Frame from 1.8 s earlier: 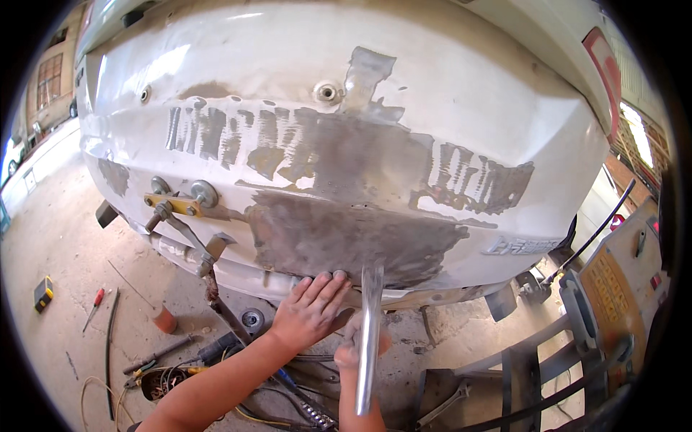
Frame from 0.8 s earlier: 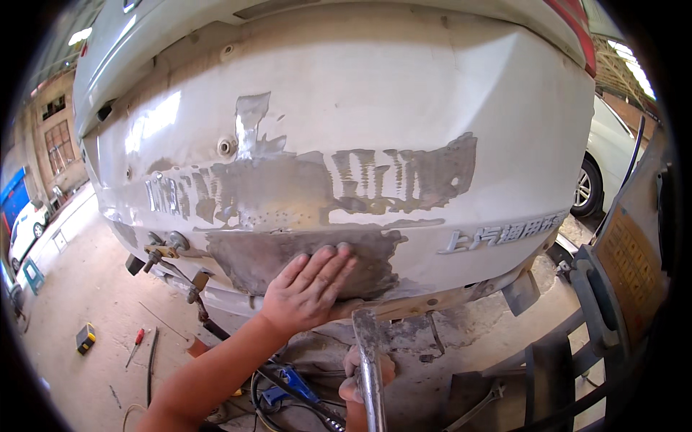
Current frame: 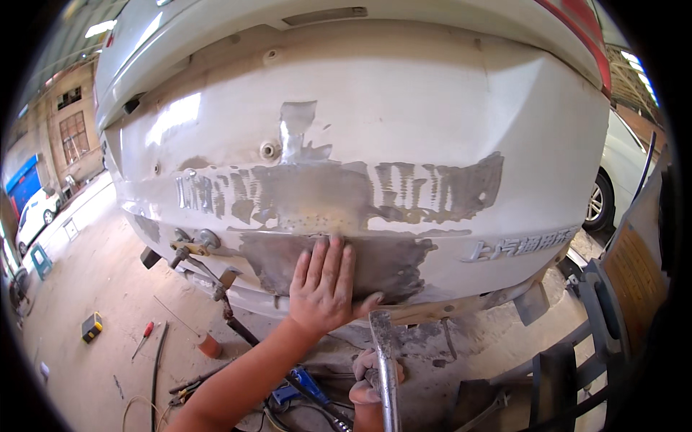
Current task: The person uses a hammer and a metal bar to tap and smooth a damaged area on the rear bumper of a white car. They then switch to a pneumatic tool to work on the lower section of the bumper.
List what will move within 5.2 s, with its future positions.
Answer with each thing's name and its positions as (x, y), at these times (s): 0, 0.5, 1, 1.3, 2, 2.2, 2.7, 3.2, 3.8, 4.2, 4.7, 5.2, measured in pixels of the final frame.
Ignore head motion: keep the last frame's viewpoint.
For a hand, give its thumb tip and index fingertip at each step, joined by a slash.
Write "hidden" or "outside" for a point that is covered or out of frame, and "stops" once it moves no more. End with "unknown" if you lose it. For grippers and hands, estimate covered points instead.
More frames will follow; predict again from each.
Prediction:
metal body hammer: (384, 375) (370, 384) (380, 383) (397, 387) (398, 397) (403, 396) (371, 396) (274, 388) (153, 403) (147, 403) (145, 397) (145, 397)
slide hammer attachment: (341, 424) (341, 424) (341, 424) (341, 424) (341, 424) (341, 424) (341, 424) (341, 424) (341, 424) (341, 424) (341, 424) outside
left hand: (378, 295)/(336, 247) (336, 298)/(275, 260) (291, 276)/(289, 290) (295, 278)/(292, 299) (293, 276)/(291, 295) (296, 274)/(294, 292) (299, 279)/(296, 299) (265, 367)/(269, 351) (168, 423)/outside (156, 417)/(156, 421) (204, 412)/(200, 410) (324, 399)/(329, 389)
right hand: (368, 393)/(365, 366) (369, 412)/(345, 383) (392, 405)/(344, 383) (408, 412)/(360, 385) (406, 416)/(361, 392) (421, 412)/(367, 392) (397, 412)/(341, 392) (297, 399)/(278, 390) outside/(201, 427) (228, 430)/(237, 423) (309, 429)/(323, 419) outside

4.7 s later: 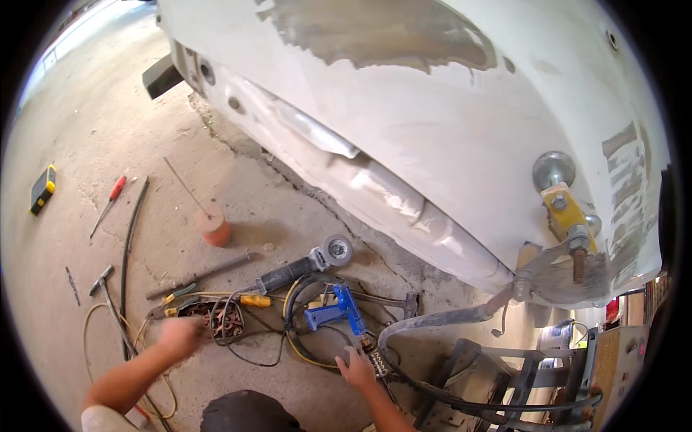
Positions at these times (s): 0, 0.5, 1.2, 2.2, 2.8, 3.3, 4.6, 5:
blue spot-welding gun: (343, 309) (333, 301) (281, 399) (260, 389) (256, 388) (262, 390) stops
slide hammer attachment: (377, 362) (375, 363) (333, 398) (324, 391) (325, 394) (335, 394) stops
adjustable wrench: hidden (464, 371) (464, 371) (464, 371) (464, 371) hidden outside (332, 427)
left hand: (211, 336)/(201, 331) (345, 318)/(353, 307) (280, 409)/(291, 390) (287, 413)/(276, 396) (285, 414)/(278, 399) (285, 414)/(281, 397) (294, 416)/(290, 400) (294, 415)/(291, 401)
right hand: (337, 358)/(349, 346) (347, 394)/(359, 388) (353, 388)/(344, 384) (429, 397)/(435, 400) (445, 372)/(451, 377) (454, 377)/(456, 381) outside (315, 419)/(326, 419)

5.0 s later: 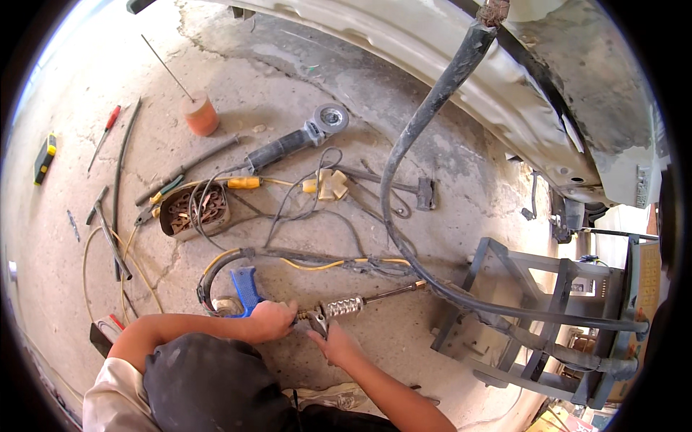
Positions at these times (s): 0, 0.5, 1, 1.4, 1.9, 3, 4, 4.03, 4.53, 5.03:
blue spot-welding gun: (250, 301) (250, 300) (251, 301) (251, 300) (250, 300) (248, 295) (245, 289) (245, 288) (247, 296) (256, 322)
slide hammer attachment: (344, 308) (344, 308) (345, 307) (344, 307) (343, 307) (340, 307) (333, 302) (334, 301) (333, 305) (345, 291)
adjustable wrench: (329, 340) (339, 367) (342, 367) (338, 367) (338, 367) (322, 328) (314, 328) (315, 329) (317, 332) (331, 326)
left hand: (290, 328)/(287, 310) (290, 327)/(288, 310) (291, 327)/(288, 309) (290, 326)/(288, 310) (290, 326)/(288, 310) (289, 327)/(286, 309) (283, 330)/(278, 306) (281, 330)/(277, 305) (277, 334)/(259, 315) (290, 323)/(277, 323)
right hand: (313, 333)/(328, 334) (319, 342)/(329, 335) (321, 340)/(332, 334) (315, 339)/(328, 334) (318, 342)/(329, 337) (313, 328)/(322, 329) (300, 326)/(306, 334) (300, 325)/(306, 335) (300, 328)/(309, 341) (308, 315)/(312, 322)

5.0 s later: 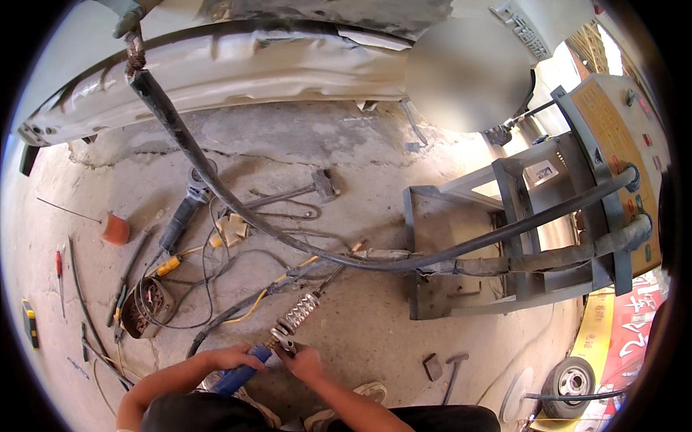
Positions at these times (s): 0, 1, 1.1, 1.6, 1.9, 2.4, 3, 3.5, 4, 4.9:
blue spot-welding gun: (236, 375) (229, 368) (228, 370) (201, 365) (208, 351) (190, 334) (270, 320) (293, 312) (289, 316) (283, 322)
slide hammer attachment: (301, 311) (312, 293) (316, 294) (365, 304) (372, 316) (370, 319) stops
adjustable wrench: (291, 350) (310, 372) stops
left hand: (262, 363)/(256, 368) (256, 363)/(242, 365) (255, 366)/(241, 367) (215, 387)/(199, 375) (218, 372)/(201, 359) (215, 335)/(205, 324) (267, 283)/(276, 286) (179, 310)/(149, 299) (156, 307)/(151, 298) (151, 310)/(144, 306)
right hand: (278, 348)/(289, 351) (305, 284)/(301, 287) (309, 283)/(305, 287) (358, 294)/(358, 303) (362, 314)/(375, 321) (371, 279)/(398, 277) (264, 316)/(270, 291) (270, 319)/(279, 305) (273, 318)/(271, 321) (265, 327)/(267, 329)

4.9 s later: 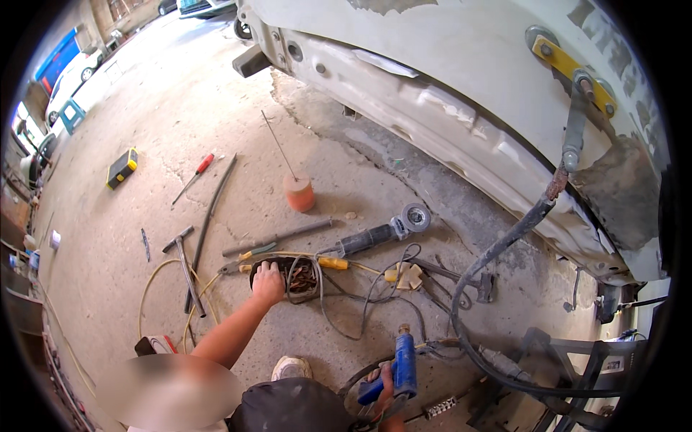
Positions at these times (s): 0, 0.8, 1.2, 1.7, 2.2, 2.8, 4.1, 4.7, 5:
blue spot-welding gun: (401, 370) (397, 368) (383, 371) (382, 396) (382, 381) (418, 359) (358, 327) (329, 337) (342, 326)
short electrode rod tip: hidden hidden (266, 253) (358, 281) (361, 284) (435, 292) (327, 271) (378, 287) (396, 292)
left hand: (280, 277)/(275, 269) (276, 275)/(268, 270) (280, 266)/(283, 263) (356, 286)/(364, 276) (366, 306)/(377, 304) (466, 316)/(438, 330) (345, 275)/(337, 287) (365, 281)/(363, 285) (362, 328)/(350, 313)
right hand: (385, 365)/(382, 367) (378, 364)/(378, 367) (358, 384)/(360, 372) (350, 429)/(361, 397) (351, 415)/(366, 390) (370, 393)/(384, 383) (369, 351)/(367, 341) (339, 346)/(344, 337) (344, 347)/(353, 336)

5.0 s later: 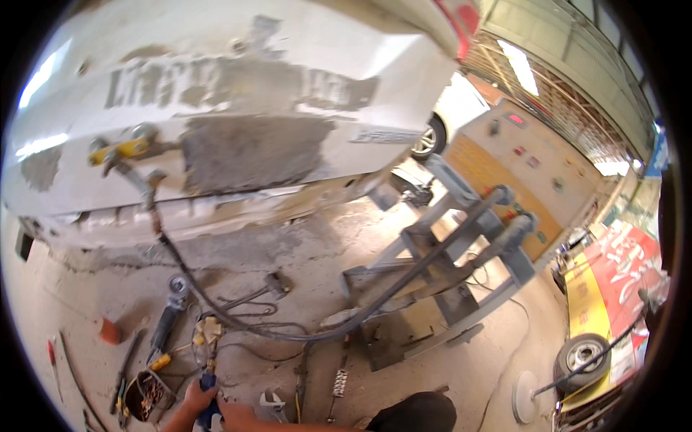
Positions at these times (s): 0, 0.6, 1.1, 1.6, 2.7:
blue spot-welding gun: (208, 400) (240, 380) (244, 374) (249, 376) hidden
short electrode rod tip: (211, 348) (268, 351) (273, 344) (281, 347) hidden
left hand: (217, 389)/(204, 387) (207, 392)/(207, 378) (181, 422)/(178, 423) (197, 425)/(185, 419) (245, 410)/(237, 399)
right hand: (224, 411)/(221, 399) (238, 393)/(240, 383) (249, 395)/(258, 382) (251, 395)/(260, 379) (248, 396)/(242, 379)

